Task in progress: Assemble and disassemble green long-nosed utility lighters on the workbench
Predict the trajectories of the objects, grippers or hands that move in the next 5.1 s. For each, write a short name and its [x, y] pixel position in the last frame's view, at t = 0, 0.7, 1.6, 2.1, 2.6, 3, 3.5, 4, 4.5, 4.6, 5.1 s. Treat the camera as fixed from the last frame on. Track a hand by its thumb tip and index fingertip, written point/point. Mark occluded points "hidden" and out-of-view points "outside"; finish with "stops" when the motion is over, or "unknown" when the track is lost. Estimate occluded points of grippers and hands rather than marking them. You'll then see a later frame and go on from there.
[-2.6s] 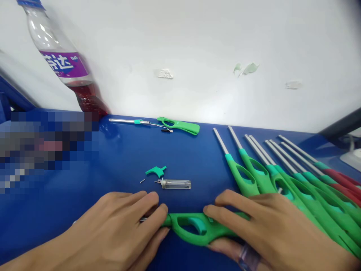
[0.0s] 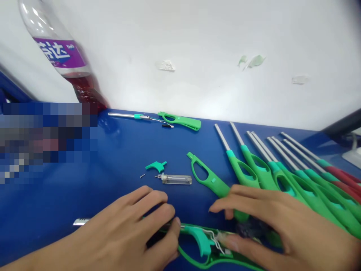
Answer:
green lighter casing half (hollow inner face): [217, 252] [200, 244] [194, 232] [194, 232] [194, 232] [194, 232] [194, 232] [194, 232] [194, 232] [194, 232] [196, 237]
metal nozzle tube with wires and igniter: [83, 222] [91, 211] [86, 217] [86, 219] [84, 219] [82, 219] [88, 218] [88, 218] [88, 218] [88, 218] [175, 224]
teal plastic trigger: [202, 240] [181, 235] [165, 191] stops
clear fuel tank: [228, 237] [228, 237] [208, 221] [208, 212] [210, 213] [217, 190] [195, 245] [201, 224] [197, 206] [199, 206] [202, 206]
dark-handled screwdriver: [251, 228] [239, 238] [230, 230] [227, 225] [230, 224] [237, 202] [234, 223] [231, 254] [219, 228] [228, 242] [231, 244]
small white valve lever: hidden hidden [197, 217] [197, 211] [199, 212] [205, 188] [183, 242] hidden hidden hidden [156, 184]
left hand: [171, 248]/[179, 231] [164, 226]/[179, 225] [159, 218]/[175, 221] [162, 222]/[172, 220] unknown
right hand: [225, 235]/[216, 208] [215, 241]/[201, 225] [236, 216]/[200, 214] [234, 207]/[204, 205] [239, 208]/[210, 207] [245, 193]/[221, 184] unknown

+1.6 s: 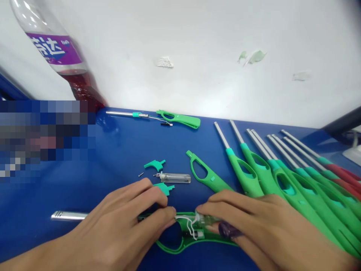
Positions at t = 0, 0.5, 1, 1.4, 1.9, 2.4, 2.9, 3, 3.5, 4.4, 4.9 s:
metal nozzle tube with wires and igniter: [83, 217] [83, 219] [81, 219] [79, 219] [85, 218] [85, 218] [85, 218] [85, 218] [174, 223] [164, 206] [142, 128]
clear fuel tank: [208, 221] [207, 212] [209, 212] [217, 189] [194, 245] [200, 224] [197, 205] [199, 205] [202, 205] stops
dark-handled screwdriver: [230, 230] [227, 224] [230, 223] [237, 201] [235, 223] [231, 253] [219, 228] [228, 241] [231, 243] [229, 243] [220, 244]
small white valve lever: [197, 216] [197, 210] [199, 211] [205, 187] [182, 241] hidden hidden hidden [155, 183] stops
right hand: [237, 215]/[200, 213] [234, 206]/[204, 204] [239, 207]/[210, 206] [245, 192]/[221, 183] unknown

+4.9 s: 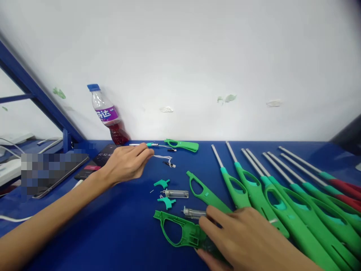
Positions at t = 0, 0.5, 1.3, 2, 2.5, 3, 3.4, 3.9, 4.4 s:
green lighter casing half (hollow inner face): [191, 233] [189, 235] [187, 232] [184, 233] [186, 234] [212, 193] [200, 161] [194, 160] [194, 160]
metal nozzle tube with wires and igniter: [153, 156] [157, 155] [157, 146] [149, 146] [142, 145] stops
dark-handled screwdriver: [210, 247] [206, 248] [204, 247] hidden hidden [238, 203] [212, 163] [220, 210] [217, 202]
green lighter casing: [182, 145] [182, 145] [182, 145] [185, 144] [199, 144] [193, 144] stops
left hand: [149, 154]/[152, 155] [159, 159]/[162, 154] [156, 152]/[157, 145] [186, 148]/[188, 141] [199, 149]/[200, 143] [188, 158]/[188, 152] [171, 153]/[170, 145] [174, 147]/[173, 140] [160, 136]/[160, 132]
right hand: [202, 242]/[207, 232] [196, 244]/[207, 235] [195, 244]/[204, 232] [190, 251]/[203, 232] [188, 254]/[204, 231] [218, 204]/[227, 192] [205, 166]/[212, 158] [219, 211]/[225, 209] [212, 206]/[220, 195]

